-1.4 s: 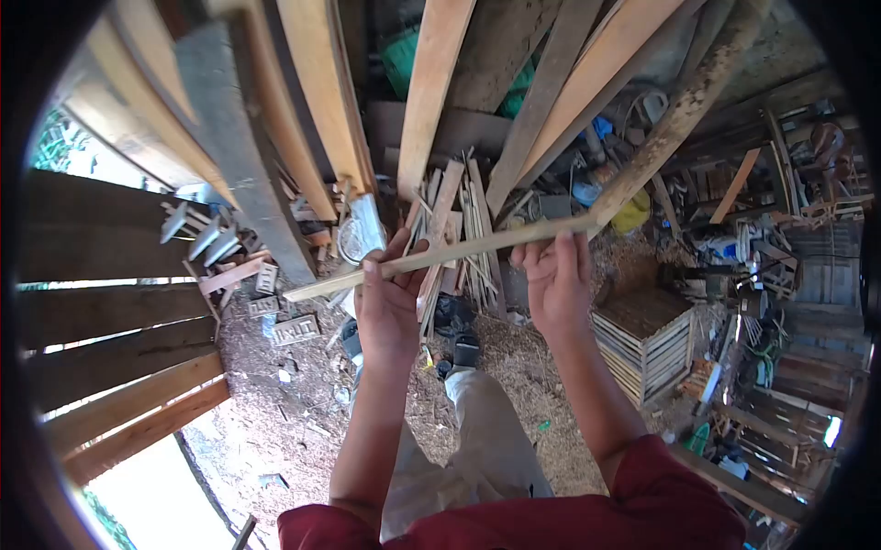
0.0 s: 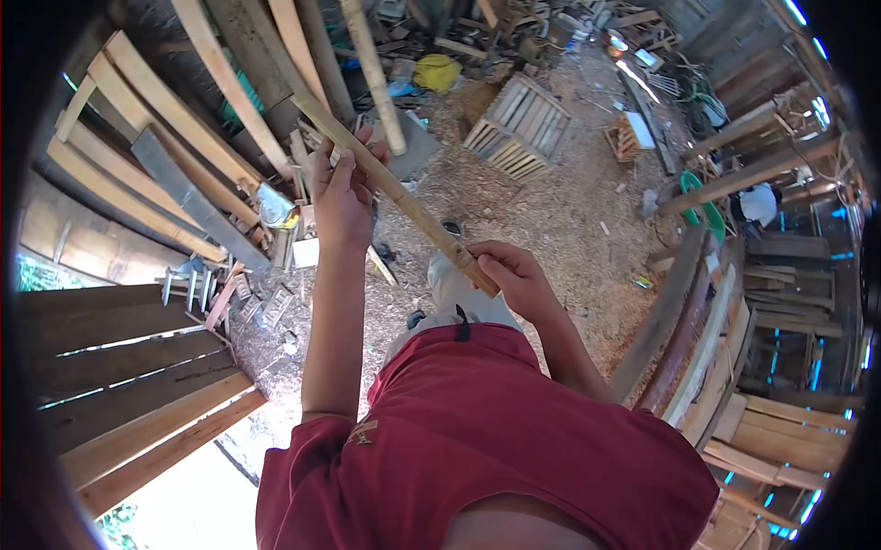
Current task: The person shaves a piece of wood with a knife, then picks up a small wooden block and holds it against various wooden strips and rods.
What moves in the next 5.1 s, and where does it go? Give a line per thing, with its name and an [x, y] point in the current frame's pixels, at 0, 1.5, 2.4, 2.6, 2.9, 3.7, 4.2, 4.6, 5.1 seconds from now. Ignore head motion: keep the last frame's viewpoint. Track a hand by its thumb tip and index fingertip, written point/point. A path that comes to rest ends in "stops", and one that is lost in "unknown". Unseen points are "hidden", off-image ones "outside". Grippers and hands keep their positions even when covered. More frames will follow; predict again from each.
long flat wooden strip: [396, 192] [729, 342] [720, 210] [716, 174] [713, 155] [692, 78] [690, 58] [686, 57] [681, 55]
left hand: [345, 151]/[342, 131] [714, 329]/[713, 322] [711, 207]/[704, 201] [706, 174]/[699, 168] [708, 153]/[702, 148] [688, 77]/[685, 80] [684, 55]/[683, 59] stops
right hand: [478, 262]/[465, 256] [745, 370]/[743, 363] [745, 227]/[742, 227] [743, 193]/[740, 194] [737, 181]/[734, 179] [723, 113]/[721, 112] [714, 91]/[713, 93] [714, 83]/[713, 84] [717, 102]/[715, 104]

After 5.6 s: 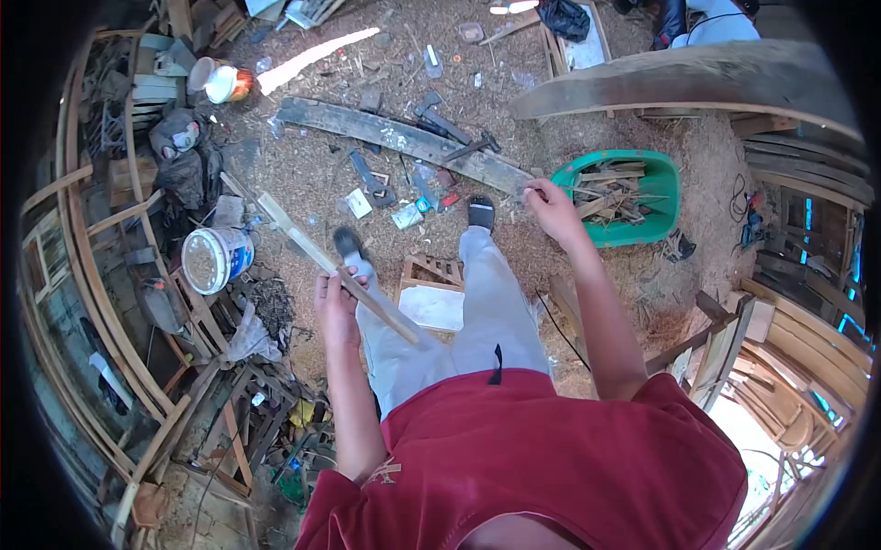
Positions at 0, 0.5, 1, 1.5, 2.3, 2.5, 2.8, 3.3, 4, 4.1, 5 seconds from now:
long flat wooden strip: [337, 272] [342, 206] [358, 191] [318, 163] [288, 192] [289, 197] [294, 212] [311, 198] [362, 152] [370, 148] [383, 159]
black-handled machete: [431, 129] [431, 129] [431, 129] [410, 119] [384, 149] [385, 198] [392, 296] [364, 263] [397, 188] [399, 185] [378, 173]
left hand: [334, 273]/[339, 267] [342, 208]/[349, 208] [356, 187]/[361, 185] [318, 164]/[317, 156] [270, 192]/[275, 175] [270, 196]/[278, 180] [274, 210]/[286, 197] [290, 189]/[302, 183] [348, 136]/[348, 139] [356, 134]/[355, 137] [366, 149]/[366, 153]
right hand: [526, 192]/[523, 188] [447, 242]/[450, 241] [433, 128]/[444, 127] [432, 128]/[442, 126] [409, 170]/[407, 173] [403, 227]/[398, 220] [403, 303]/[401, 294] [370, 278]/[372, 271] [392, 212]/[393, 208] [392, 208]/[397, 206] [381, 195]/[385, 188]

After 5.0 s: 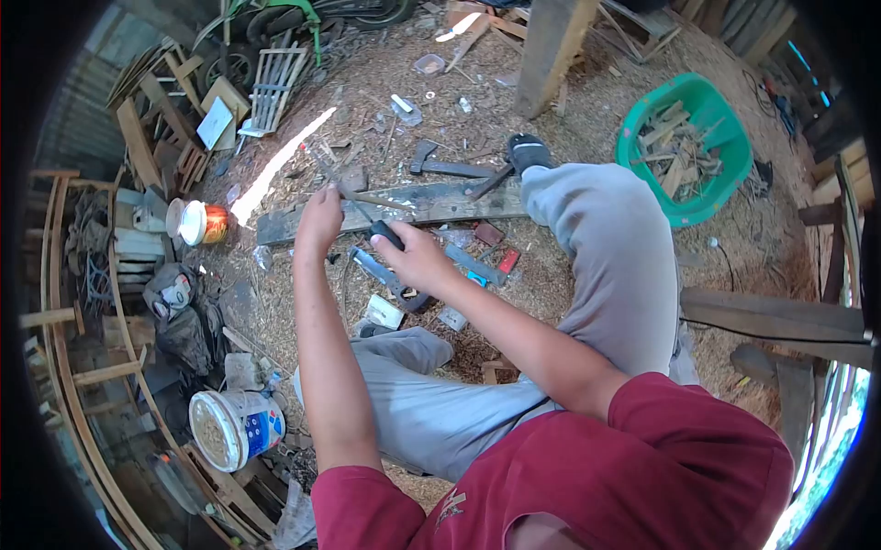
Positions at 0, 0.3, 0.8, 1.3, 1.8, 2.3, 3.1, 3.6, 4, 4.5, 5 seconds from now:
long flat wooden strip: [369, 199] [377, 200] [385, 204] [383, 208] [384, 210] [390, 215] [385, 219] [382, 225] stops
black-handled machete: [358, 208] [361, 210] [353, 199] [352, 200] [363, 205] [359, 204] [356, 211] [353, 214] [338, 220] [355, 217] [361, 217]
left hand: [332, 185]/[341, 202] [335, 187]/[345, 205] [337, 192]/[348, 213] [341, 199]/[353, 220] [347, 209]/[356, 215] [358, 214]/[363, 218] [353, 215]/[363, 230] [341, 217]/[354, 237] [331, 219]/[346, 238] [326, 220]/[341, 237] [337, 220]/[347, 239]
right hand: [374, 239]/[383, 233] [375, 232]/[388, 240] [378, 232]/[388, 238] [380, 239]/[391, 245] [387, 236]/[394, 240] [387, 239]/[396, 243] [381, 243]/[387, 251] [379, 251]/[389, 252] [372, 262]/[384, 265] [380, 256]/[392, 263] [385, 256]/[395, 262]

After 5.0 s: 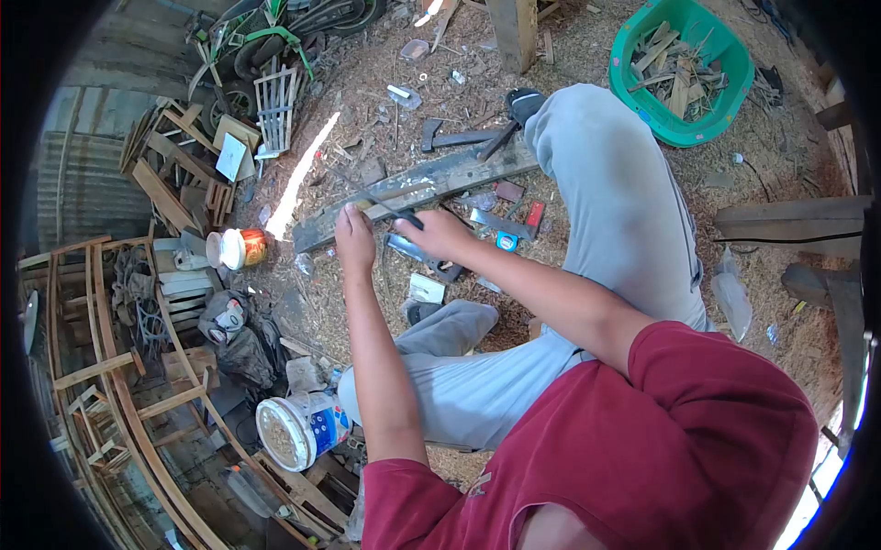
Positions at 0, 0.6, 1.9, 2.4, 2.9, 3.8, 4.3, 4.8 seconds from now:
long flat wooden strip: [390, 201] [404, 196] [394, 208] [388, 205] [394, 199] [388, 205] [389, 207] [374, 212]
black-handled machete: [372, 197] [384, 189] [387, 185] [369, 192] [362, 194] [382, 199] [401, 192] [431, 203]
left hand: [350, 204]/[364, 219] [370, 200]/[379, 219] [371, 206]/[368, 211] [360, 207]/[359, 213] [363, 209]/[362, 209] [360, 213]/[357, 212] [362, 212]/[360, 211] [332, 220]/[336, 229]
right hand: [399, 225]/[413, 230] [406, 212]/[418, 222] [408, 208]/[425, 219] [389, 219]/[397, 211] [387, 216]/[394, 211] [403, 217]/[418, 224] [422, 212]/[435, 221] [447, 214]/[462, 229]

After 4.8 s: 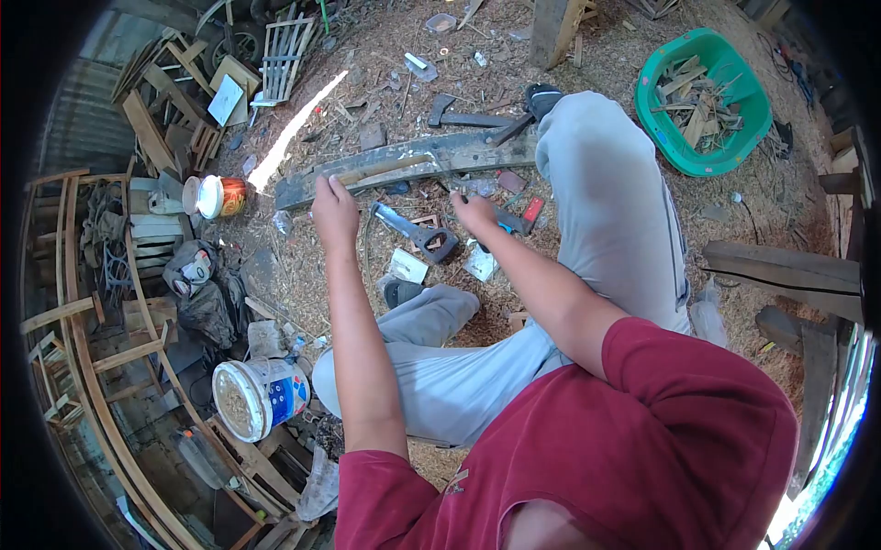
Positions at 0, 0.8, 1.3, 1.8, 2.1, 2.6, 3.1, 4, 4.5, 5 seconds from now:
long flat wooden strip: [381, 176] [374, 201] [379, 193] [393, 178] [396, 181] [399, 181] [374, 191] [319, 171] [268, 128] [287, 85]
black-handled machete: [435, 179] [360, 188] [375, 176] [380, 169] [446, 174] [447, 174] [456, 191] [471, 182] [465, 180] [492, 198]
left hand: [334, 177]/[336, 188] [338, 192]/[342, 204] [343, 178]/[346, 193] [357, 169]/[359, 186] [354, 177]/[367, 191] [357, 184]/[350, 189] [282, 172]/[299, 187] [330, 202]/[338, 193] [355, 192]/[344, 178] [373, 191]/[362, 172]
right hand: [451, 193]/[462, 211] [388, 213]/[407, 220] [404, 199]/[421, 207] [411, 202]/[423, 211] [469, 199]/[477, 214] [459, 185]/[464, 209] [458, 179]/[460, 206] [468, 216]/[480, 211] [485, 213]/[486, 194] [442, 170]/[445, 161]

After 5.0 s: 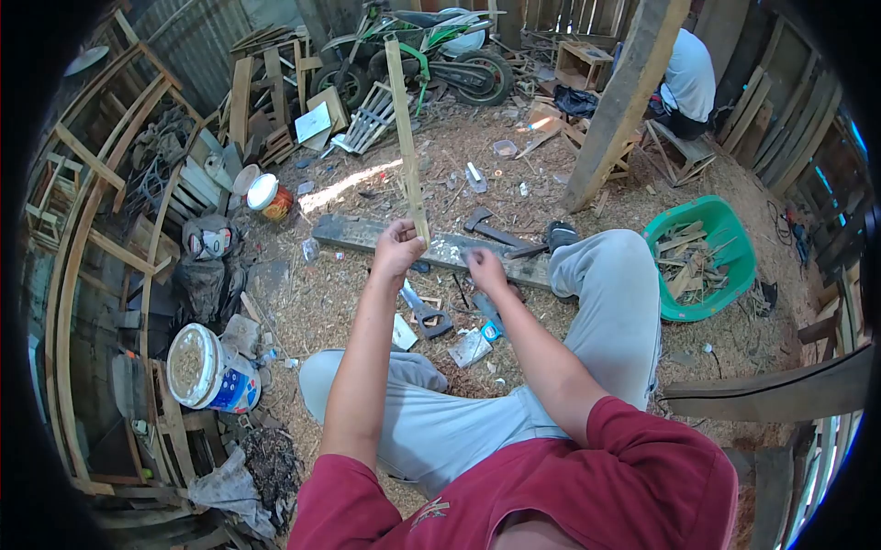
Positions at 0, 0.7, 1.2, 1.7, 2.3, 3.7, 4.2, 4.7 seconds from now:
long flat wooden strip: [405, 137] [486, 193] [500, 191] [436, 157] [488, 140] [661, 192] [619, 183] [575, 133]
thick pale wooden stick: hidden hidden hidden hidden hidden [654, 261] [700, 262] [696, 189]
left hand: [424, 239]/[421, 224] [456, 291]/[456, 283] [466, 293]/[471, 292] [413, 263]/[428, 254] [463, 235]/[479, 199] [632, 215]/[634, 217] [585, 221]/[587, 222] [538, 212]/[538, 222]
right hand: [468, 255]/[472, 251] [519, 112]/[515, 106] [539, 111]/[558, 81] [479, 154]/[475, 144] [535, 153]/[528, 159] [669, 245]/[668, 249] [699, 260]/[695, 265] [711, 264]/[705, 281]

